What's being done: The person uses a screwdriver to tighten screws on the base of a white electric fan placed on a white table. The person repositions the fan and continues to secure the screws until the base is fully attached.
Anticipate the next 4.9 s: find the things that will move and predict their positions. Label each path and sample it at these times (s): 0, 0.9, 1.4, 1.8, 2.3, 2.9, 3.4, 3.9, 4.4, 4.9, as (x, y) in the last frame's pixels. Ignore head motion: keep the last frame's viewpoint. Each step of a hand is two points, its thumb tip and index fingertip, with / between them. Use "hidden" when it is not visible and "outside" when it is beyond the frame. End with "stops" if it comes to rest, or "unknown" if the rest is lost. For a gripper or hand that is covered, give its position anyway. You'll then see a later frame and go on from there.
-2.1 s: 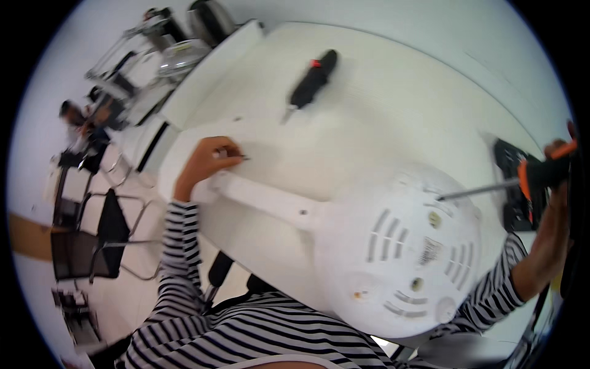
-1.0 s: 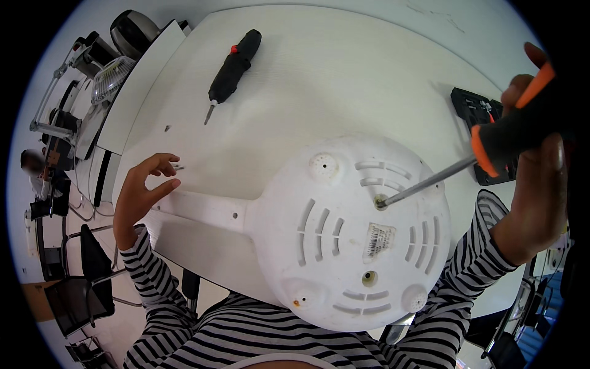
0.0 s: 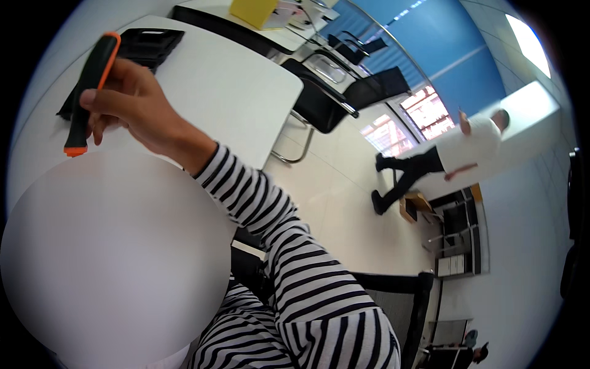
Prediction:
orange and black screwdriver: (77, 148) (96, 143) (101, 147) (99, 151) (101, 147) (106, 140) (162, 91) (160, 99) (158, 106) (150, 120)
right hand: (83, 99)/(86, 90) (116, 95)/(111, 96) (115, 96)/(104, 102) (113, 100)/(103, 105) (114, 97)/(107, 99) (121, 89)/(108, 97) (173, 68)/(145, 70) (168, 101)/(143, 98) (168, 98)/(138, 103) (155, 105)/(127, 116)

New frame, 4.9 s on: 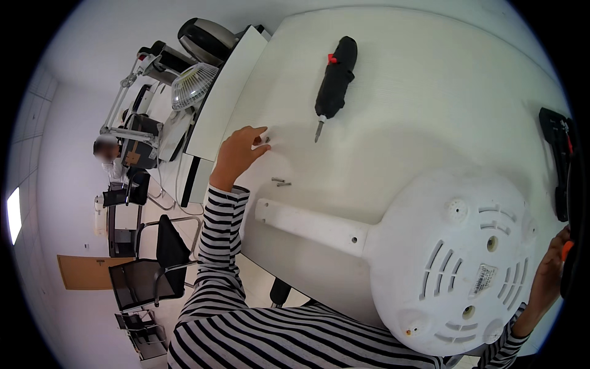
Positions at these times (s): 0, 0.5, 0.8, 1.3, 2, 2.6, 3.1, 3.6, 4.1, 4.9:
long silver screw: (284, 184) (284, 184) (284, 184) (284, 184) (285, 185) (280, 195) (338, 364) outside (370, 368) (366, 361)
left hand: (267, 146)/(267, 130) (267, 139)/(267, 133) (262, 137)/(263, 132) (265, 138)/(266, 134) (276, 188)/(280, 177) (269, 181)/(277, 164) (326, 359)/(332, 353) outside/(353, 365) (364, 367)/(360, 362) (373, 361)/(366, 362)

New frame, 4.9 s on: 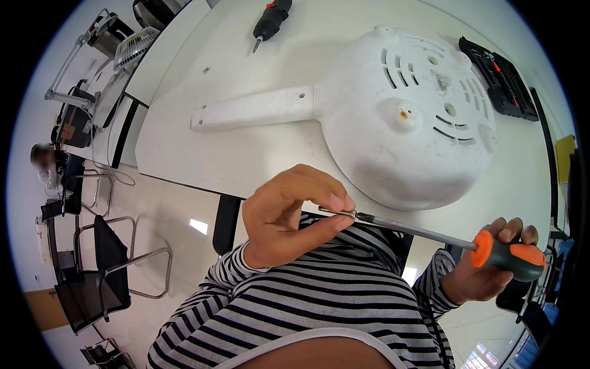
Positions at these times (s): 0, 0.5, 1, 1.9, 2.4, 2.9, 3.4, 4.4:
orange and black screwdriver: (478, 248) (472, 238) (556, 212) hidden hidden (541, 81) (522, 69) (514, 56)
long silver screw: (337, 212) (346, 229) (435, 153) (454, 106) (453, 105) (450, 108) (446, 111) hidden
left hand: (346, 222)/(337, 204) (344, 233)/(336, 227) (348, 223)/(349, 175) (314, 159)/(319, 150) (309, 143)/(311, 139) (314, 146)/(317, 140) (318, 148)/(321, 142) (322, 149)/(322, 145)
right hand: (500, 282)/(523, 236) (503, 263)/(512, 211) unknown

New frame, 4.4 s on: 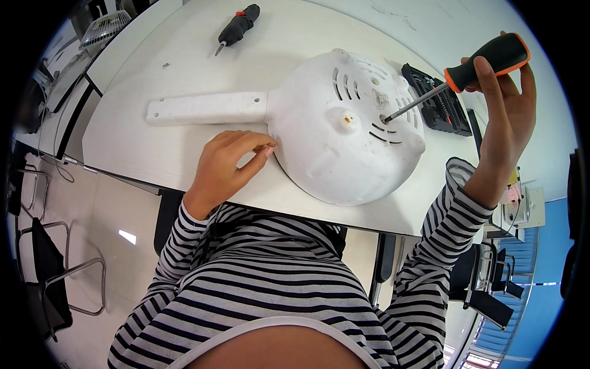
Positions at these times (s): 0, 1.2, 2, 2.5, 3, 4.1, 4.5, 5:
orange and black screwdriver: (451, 81) (433, 70) (443, 80) (446, 82) stops
right hand: (475, 61)/(495, 45) (458, 46)/(471, 19) (456, 48)/(487, 33) (485, 43)/(511, 23) (490, 50)/(504, 26) (501, 52)/(503, 19) (493, 32)/(505, 18) unknown

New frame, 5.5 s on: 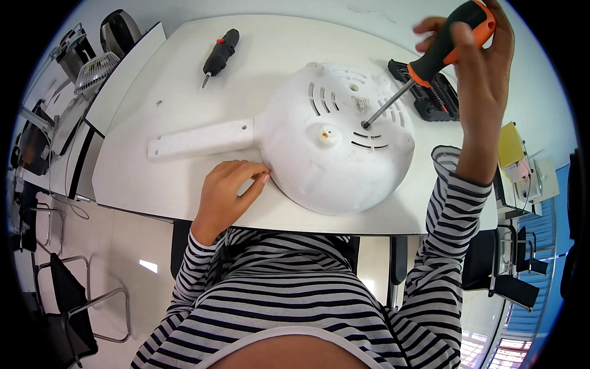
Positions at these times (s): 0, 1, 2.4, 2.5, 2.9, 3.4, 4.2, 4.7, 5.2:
orange and black screwdriver: (418, 77) (408, 75) (413, 89) (416, 87) (418, 77) (418, 77) (414, 79) (420, 82) (422, 88)

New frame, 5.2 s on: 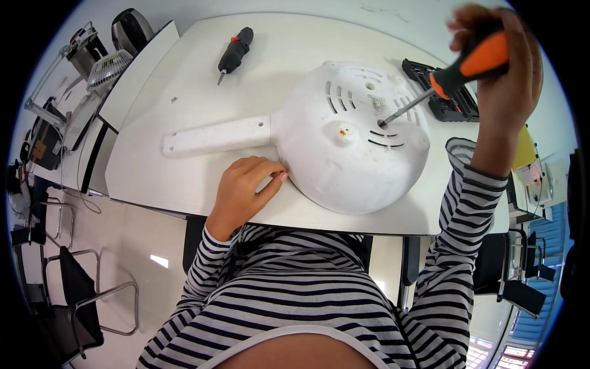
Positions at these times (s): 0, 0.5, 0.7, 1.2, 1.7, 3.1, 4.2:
orange and black screwdriver: (439, 87) (443, 90) (439, 87) (439, 83) (430, 73) (437, 79) (436, 85)

